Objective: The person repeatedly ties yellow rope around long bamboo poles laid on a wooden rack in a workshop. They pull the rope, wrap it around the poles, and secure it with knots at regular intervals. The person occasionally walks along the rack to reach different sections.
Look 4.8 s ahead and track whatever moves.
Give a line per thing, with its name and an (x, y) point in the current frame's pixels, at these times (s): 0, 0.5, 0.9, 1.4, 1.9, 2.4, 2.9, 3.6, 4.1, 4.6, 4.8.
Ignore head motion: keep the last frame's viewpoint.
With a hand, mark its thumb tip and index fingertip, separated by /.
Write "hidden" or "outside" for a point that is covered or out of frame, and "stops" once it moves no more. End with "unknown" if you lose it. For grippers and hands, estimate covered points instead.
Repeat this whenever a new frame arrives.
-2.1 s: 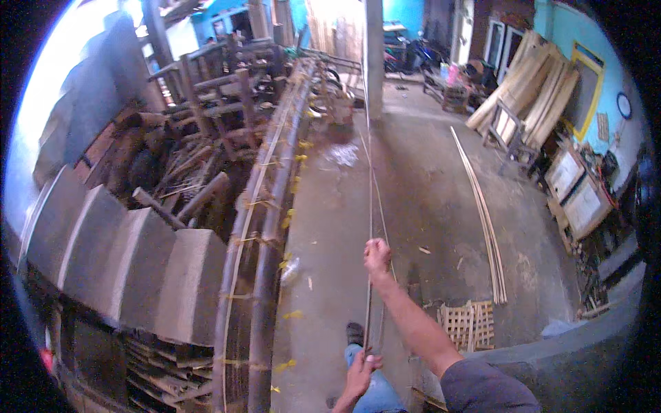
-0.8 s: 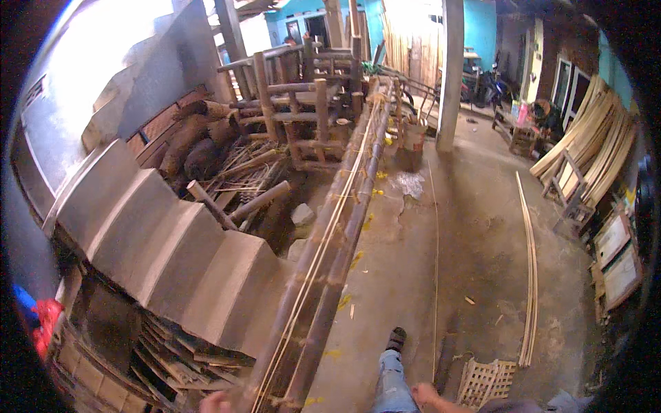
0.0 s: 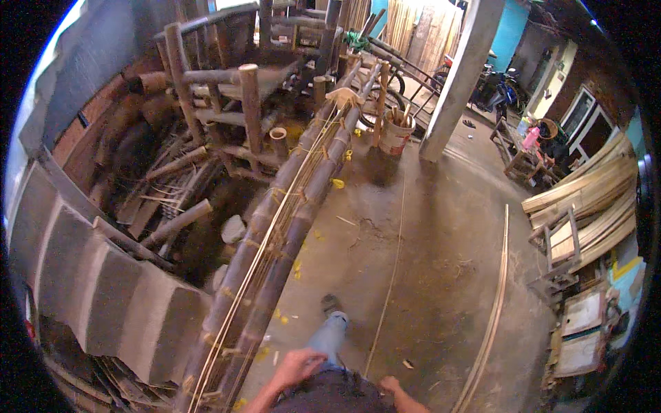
long thin bamboo strip: (248, 279) (248, 279) (248, 279) (248, 279) (291, 145) (292, 141) (296, 148) (295, 163) (295, 165) (303, 152) (303, 152)
yellow twine bundle: hidden hidden hidden hidden hidden hidden hidden (341, 109) (278, 128) (269, 136) (282, 141)
yellow twine bundle: hidden hidden hidden hidden hidden hidden hidden hidden (258, 105) (333, 157) hidden
left hand: (316, 362)/(319, 356) (291, 162)/(287, 160) (285, 160)/(277, 158) (329, 106)/(318, 108) (304, 128)/(300, 144) (302, 135)/(302, 151) (301, 143)/(299, 157) (315, 141)/(311, 141) (317, 136)/(314, 139) (278, 131)/(278, 138) (270, 134)/(265, 141)
right hand: (366, 380)/(371, 380) (388, 273)/(388, 276) (331, 80)/(320, 83) (347, 67)/(345, 69) (311, 98)/(312, 107) (319, 75)/(320, 85) (316, 94)/(315, 102) (332, 106)/(331, 109) (291, 121)/(296, 127) (346, 155)/(341, 156) (372, 148)/(366, 144)

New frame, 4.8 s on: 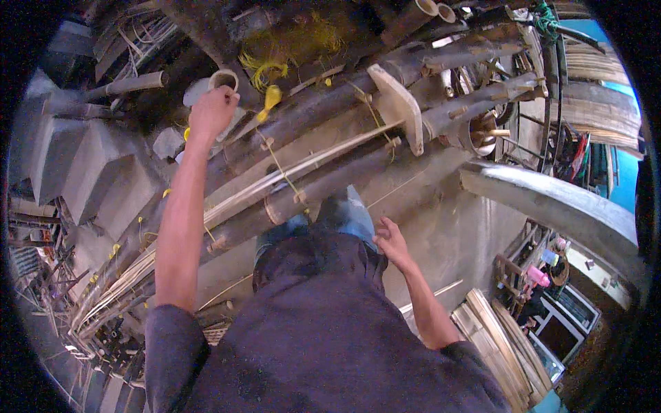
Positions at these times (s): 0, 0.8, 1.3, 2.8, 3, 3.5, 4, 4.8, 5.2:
long thin bamboo strip: (238, 197) (263, 182) (233, 209) (157, 244) (160, 248) (190, 227) (144, 264) stops
yellow twine bundle: hidden (304, 58) (373, 40) hidden hidden hidden hidden hidden hidden
yellow twine bundle: hidden (340, 78) (336, 207) hidden hidden hidden hidden hidden hidden
yellow twine bundle: hidden hidden hidden (144, 194) (150, 176) (169, 135) (156, 202) stops
yellow twine bundle: hidden hidden hidden hidden (71, 213) (97, 279) (124, 323) hidden hidden
left hand: (241, 92)/(234, 93) (373, 132)/(364, 134) (344, 54)/(344, 66) (210, 215)/(209, 215) (208, 217)/(206, 214) (191, 146)/(195, 148) (129, 404)/outside (94, 297)/(96, 292) (158, 261)/(153, 248)
right hand: (372, 233)/(381, 209) (331, 58)/(327, 56) (365, 207)/(357, 201) (142, 161)/(151, 154) (174, 210)/(183, 209) (245, 206)/(231, 198) (290, 300)/(290, 293) (176, 264)/(172, 260) (176, 294)/(180, 282)

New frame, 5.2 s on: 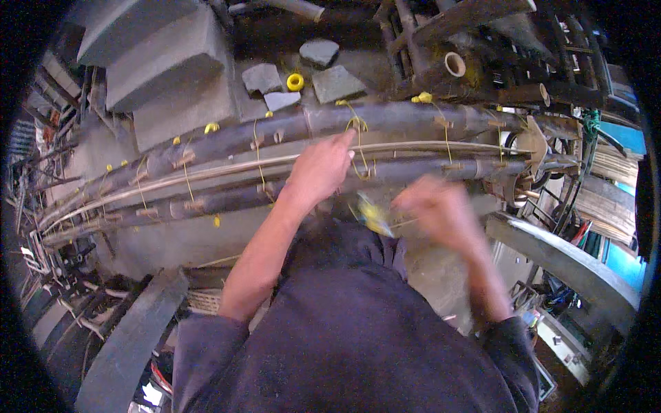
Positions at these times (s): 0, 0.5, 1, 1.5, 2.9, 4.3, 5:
long thin bamboo strip: (268, 162) (272, 159) (272, 166) (272, 166) (237, 162) (215, 163) (212, 169)
yellow twine bundle: (374, 215) (358, 106) (342, 30) hidden hidden hidden hidden
yellow twine bundle: (342, 102) (316, 69) (335, 202) hidden hidden hidden hidden
yellow twine bundle: hidden hidden hidden hidden hidden (178, 120) (200, 93)
left hand: (351, 154)/(346, 138) (355, 150)/(348, 150) (345, 70)/(345, 84) (231, 177)/(248, 172) (266, 165)/(263, 159) (204, 174)/(204, 173) (204, 98)/(205, 117)
right hand: (393, 196)/(393, 186) (341, 83)/(343, 89) (330, 226)/(332, 219) (349, 207)/(349, 206) (239, 84)/(251, 98) (188, 113)/(200, 109) (204, 184)/(195, 176)

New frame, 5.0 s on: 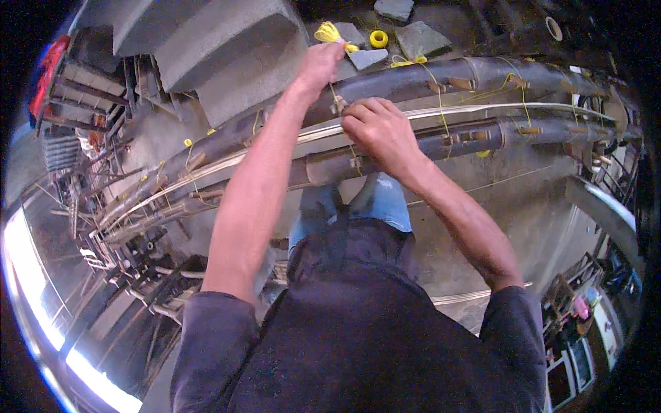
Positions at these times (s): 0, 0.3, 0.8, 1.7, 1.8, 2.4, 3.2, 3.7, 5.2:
long thin bamboo strip: (320, 131) (328, 129) (328, 129) (310, 135) (310, 134) (291, 141) (229, 160) (264, 146) (246, 155)
yellow twine bundle: (333, 36) (319, 82) (319, 82) hidden hidden hidden hidden hidden hidden
yellow twine bundle: hidden hidden hidden (192, 170) (195, 156) (230, 102) hidden hidden hidden
yellow twine bundle: hidden hidden (239, 121) (239, 121) (239, 121) (287, 225) hidden hidden hidden
yellow twine bundle: hidden hidden hidden hidden hidden hidden (165, 190) (133, 186) (133, 186)
yellow twine bundle: hidden hidden hidden hidden hidden hidden hidden (192, 198) (205, 217)
left hand: (335, 42)/(335, 65) (309, 111)/(312, 108) (227, 131)/(235, 124) (273, 155)/(271, 149) (273, 153)/(271, 148) (239, 109)/(255, 126) (206, 178)/(209, 168) (207, 172)/(209, 169) (157, 184)/(153, 167)
right hand: (360, 139)/(352, 129) (440, 206)/(445, 202) (309, 166)/(317, 160) (177, 162)/(178, 153) (202, 133)/(212, 125) (283, 207)/(277, 199) (182, 212)/(186, 211) (189, 181)/(197, 180) (202, 223)/(205, 218)

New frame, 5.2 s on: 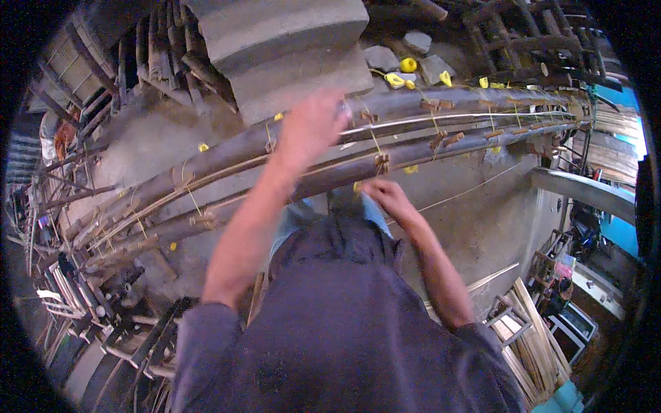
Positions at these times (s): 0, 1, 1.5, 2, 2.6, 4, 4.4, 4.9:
long thin bamboo strip: (393, 124) (393, 124) (393, 124) (372, 116) (318, 144) stops
yellow twine bundle: (358, 187) (415, 173) (415, 173) hidden hidden hidden hidden hidden
yellow twine bundle: hidden (385, 60) (388, 93) hidden hidden hidden hidden hidden
yellow twine bundle: hidden hidden hidden (177, 116) (210, 71) hidden hidden hidden
yellow twine bundle: hidden hidden (278, 118) (274, 189) (273, 256) hidden hidden hidden
yellow twine bundle: hidden hidden hidden hidden hidden (117, 159) (146, 124) (127, 180)
yellow twine bundle: hidden hidden hidden hidden hidden (206, 272) (211, 238) (207, 237)
left hand: (340, 114)/(339, 90) (360, 81)/(354, 93) (255, 107)/(253, 101) (281, 148)/(277, 145) (273, 93)/(269, 101) (183, 171)/(186, 180) (152, 115)/(154, 117) (117, 215)/(126, 207)
right hand: (374, 187)/(371, 184) (342, 219)/(346, 217) (307, 225)/(300, 216) (244, 83)/(256, 90) (274, 243)/(270, 235) (206, 257)/(203, 253) (221, 243)/(226, 239) (184, 263)/(184, 269)

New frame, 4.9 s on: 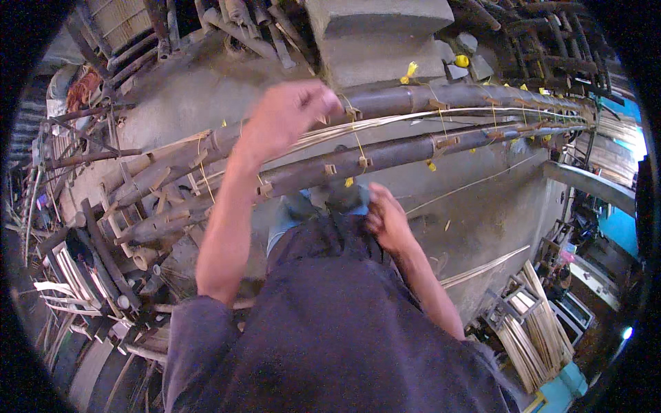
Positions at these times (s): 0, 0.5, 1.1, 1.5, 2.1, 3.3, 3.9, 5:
long thin bamboo strip: (434, 113) (413, 110) (445, 113) (445, 113) (445, 113) (445, 113) (427, 117) (379, 128)
yellow twine bundle: (349, 182) (271, 121) (316, 78) (304, 66) hidden hidden hidden hidden
yellow twine bundle: hidden hidden hidden hidden hidden hidden (246, 109) (275, 174)
left hand: (336, 111)/(334, 109) (345, 131)/(341, 127) (355, 92)/(350, 109) (291, 62)/(283, 64) (170, 154)/(180, 146) (224, 162)/(226, 151) (261, 155)/(258, 156) (254, 130)/(262, 120)
right hand: (372, 199)/(365, 208) (300, 99)/(301, 97) (340, 215)/(338, 207) (387, 190)/(382, 194) (382, 182)/(384, 183) (276, 223)/(276, 226) (231, 76)/(243, 83) (333, 171)/(311, 188)

